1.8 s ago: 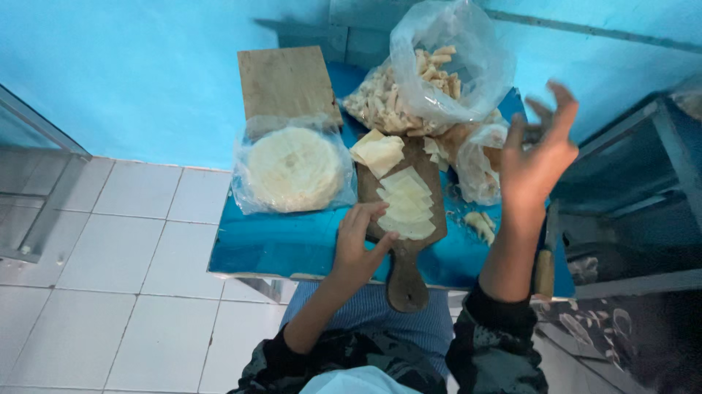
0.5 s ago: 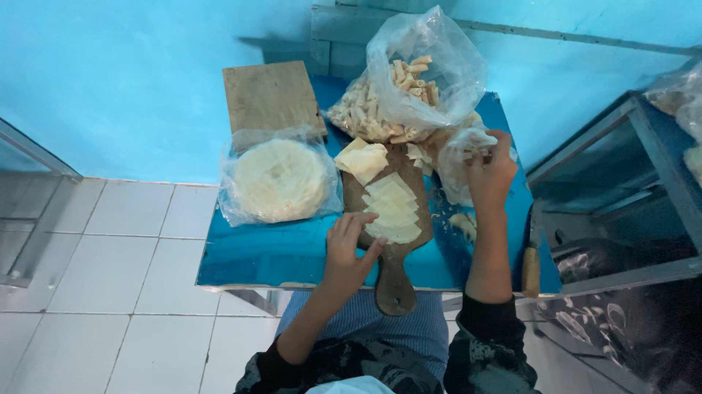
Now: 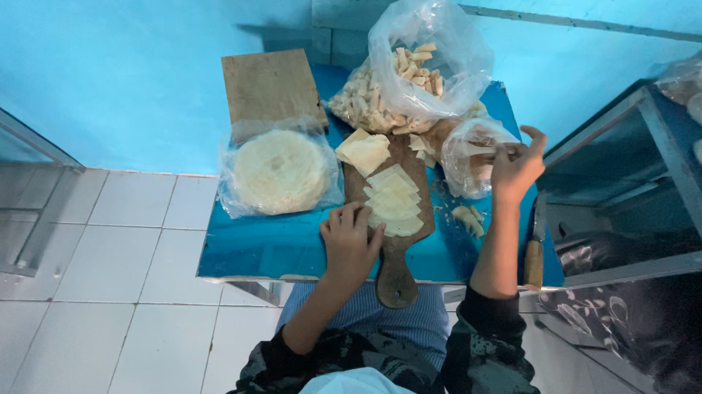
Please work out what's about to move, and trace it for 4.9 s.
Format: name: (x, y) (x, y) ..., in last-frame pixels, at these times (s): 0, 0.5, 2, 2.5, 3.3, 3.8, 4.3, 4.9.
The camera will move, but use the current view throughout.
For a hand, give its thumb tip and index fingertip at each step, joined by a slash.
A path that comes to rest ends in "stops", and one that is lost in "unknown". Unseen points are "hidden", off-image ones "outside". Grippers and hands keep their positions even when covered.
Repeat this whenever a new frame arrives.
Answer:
left hand: (381, 227)/(369, 209) (376, 222)/(374, 212) (388, 226)/(390, 200) (390, 227)/(393, 206) (393, 232)/(394, 224) (390, 241)/(391, 237) stops
right hand: (503, 146)/(525, 129) (536, 162)/(559, 149) (470, 198)/(504, 172) (410, 226)/(431, 194) (408, 231)/(417, 201) (406, 241)/(413, 215) (406, 245)/(409, 219) (407, 238)/(409, 210)

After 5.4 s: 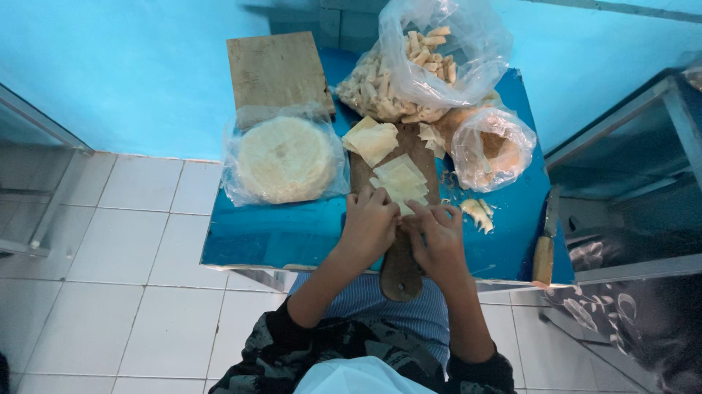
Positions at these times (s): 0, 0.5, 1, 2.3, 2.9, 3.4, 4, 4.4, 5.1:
small pale pastry wrapper: (403, 218) (401, 212) (401, 206) (403, 199) (412, 197) (433, 191) hidden hidden hidden
left hand: (397, 219)/(395, 217) (396, 216)/(396, 208) (393, 209)/(395, 196) (386, 214)/(396, 208) (400, 211)/(398, 196) (405, 210)/(388, 183) (394, 201)/(383, 183) (389, 201)/(379, 188) (393, 198)/(381, 180)
right hand: (409, 226)/(409, 202) (410, 222)/(406, 196) (413, 217)/(411, 196) (414, 201)/(410, 174) (420, 200)/(436, 166) (434, 198)/(467, 168) (504, 137)/(519, 129) (490, 143)/(502, 136) (521, 147)/(544, 141)

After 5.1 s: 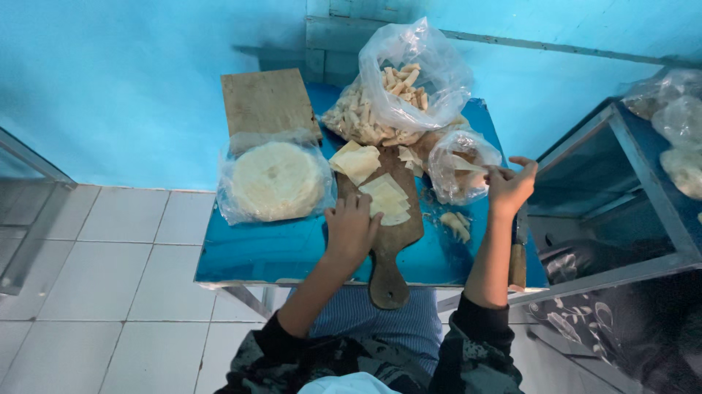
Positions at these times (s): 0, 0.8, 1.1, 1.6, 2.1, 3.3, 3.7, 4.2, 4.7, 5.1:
small white plastic spoon: (472, 166) (471, 167) (483, 165) (433, 189) (401, 205) (468, 175) (460, 172) stops
left hand: (379, 217)/(367, 200) (373, 216)/(363, 199) (370, 208)/(368, 201) (374, 211)/(368, 201) (374, 206)/(370, 192) (381, 207)/(378, 197) (382, 213)/(383, 206) (387, 216)/(387, 212) stops
right hand: (494, 167)/(514, 161) (489, 166)/(505, 157) (513, 167)/(531, 162) (460, 184)/(476, 169) (430, 208)/(442, 195) (493, 186)/(514, 184) (421, 206)/(434, 186) (410, 216)/(416, 181) (409, 217)/(421, 180) (398, 216)/(408, 182)

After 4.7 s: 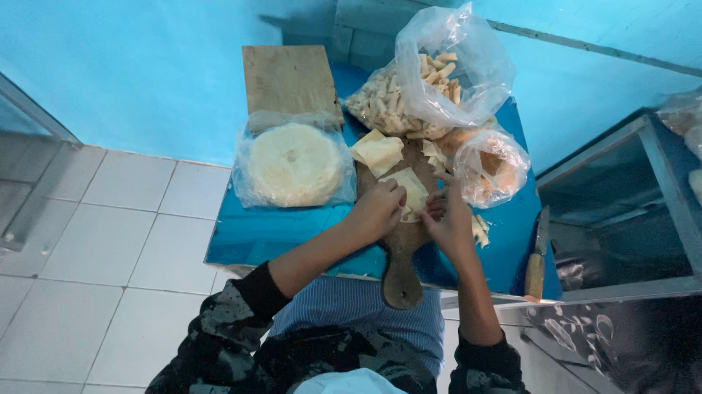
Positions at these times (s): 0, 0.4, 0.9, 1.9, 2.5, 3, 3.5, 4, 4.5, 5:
small pale pastry wrapper: (411, 212) (402, 212) (395, 202) (392, 200) (388, 199) (389, 198) (390, 194) (393, 190) (390, 176) (408, 174)
left hand: (398, 210)/(399, 204) (396, 210)/(398, 206) (384, 223)/(387, 206) (384, 201)/(384, 197) (381, 197)/(381, 193) (381, 195)/(381, 189) (378, 197)/(381, 191) (382, 191)/(384, 187) (383, 169)/(386, 158) (402, 179)/(394, 147)
right hand: (420, 212)/(437, 176) (409, 211)/(425, 178) (404, 206)/(409, 183) (397, 206)/(402, 184) (398, 197)/(402, 173) (398, 197)/(398, 172) (398, 198)/(396, 170) (399, 195)/(401, 172) (397, 188)/(400, 160) (413, 182)/(430, 147)

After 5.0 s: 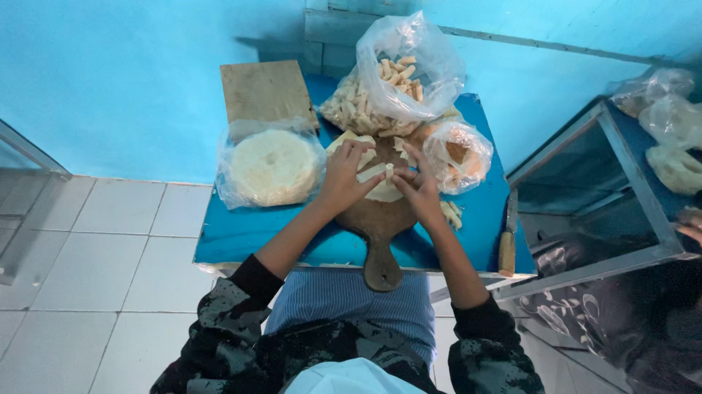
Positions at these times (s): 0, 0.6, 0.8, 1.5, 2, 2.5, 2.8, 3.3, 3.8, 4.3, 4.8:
small white plastic spoon: (453, 163) (453, 163) (455, 161) (460, 155) (467, 157) (477, 159) (422, 173) (395, 186) (476, 162) (457, 166) (457, 166)
small pale pastry wrapper: (388, 172) (391, 171) (460, 159) hidden hidden hidden hidden hidden hidden hidden hidden
left hand: (383, 177)/(372, 147) (386, 178)/(376, 147) (381, 169)/(371, 140) (380, 172)/(375, 157) (369, 196)/(360, 181) (368, 192)/(361, 181) (371, 184)/(363, 170) (370, 183)/(362, 170) (377, 183)/(376, 175) (377, 194)/(377, 183) (381, 195)/(379, 192)
right hand: (394, 179)/(406, 145) (394, 181)/(408, 147) (454, 158)/(496, 151) (456, 161)/(464, 149) (466, 156)/(486, 145) (506, 160)/(533, 156) (450, 171)/(469, 156) (422, 192)/(433, 185) (493, 173)/(511, 161) (402, 196)/(409, 173) (405, 189)/(411, 162)

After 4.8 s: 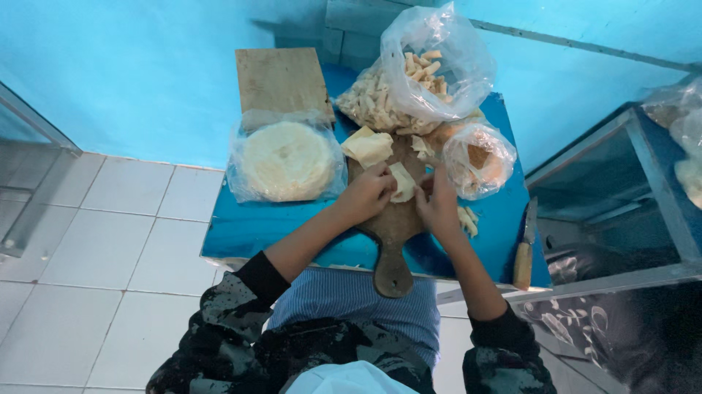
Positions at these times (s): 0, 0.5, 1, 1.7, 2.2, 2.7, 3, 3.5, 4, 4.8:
small pale pastry wrapper: (404, 189) (401, 190) (400, 190) (397, 186) (396, 186) (396, 186) (398, 184) (399, 178) (398, 173) (398, 157)
left hand: (391, 194)/(390, 191) (393, 193)/(393, 190) (393, 194)/(394, 191) (390, 186)/(390, 179) (387, 193)/(388, 191) (388, 188)/(387, 185) (388, 192)/(389, 184) (387, 187)/(390, 180) (388, 182)/(391, 176) (393, 172)/(395, 150)
right hand: (416, 189)/(425, 162) (406, 196)/(416, 167) (401, 203)/(411, 173) (404, 196)/(406, 168) (403, 193)/(406, 163) (404, 194)/(405, 168) (401, 191)/(401, 166) (402, 187)/(400, 163) (401, 183)/(401, 166) (404, 164)/(418, 142)

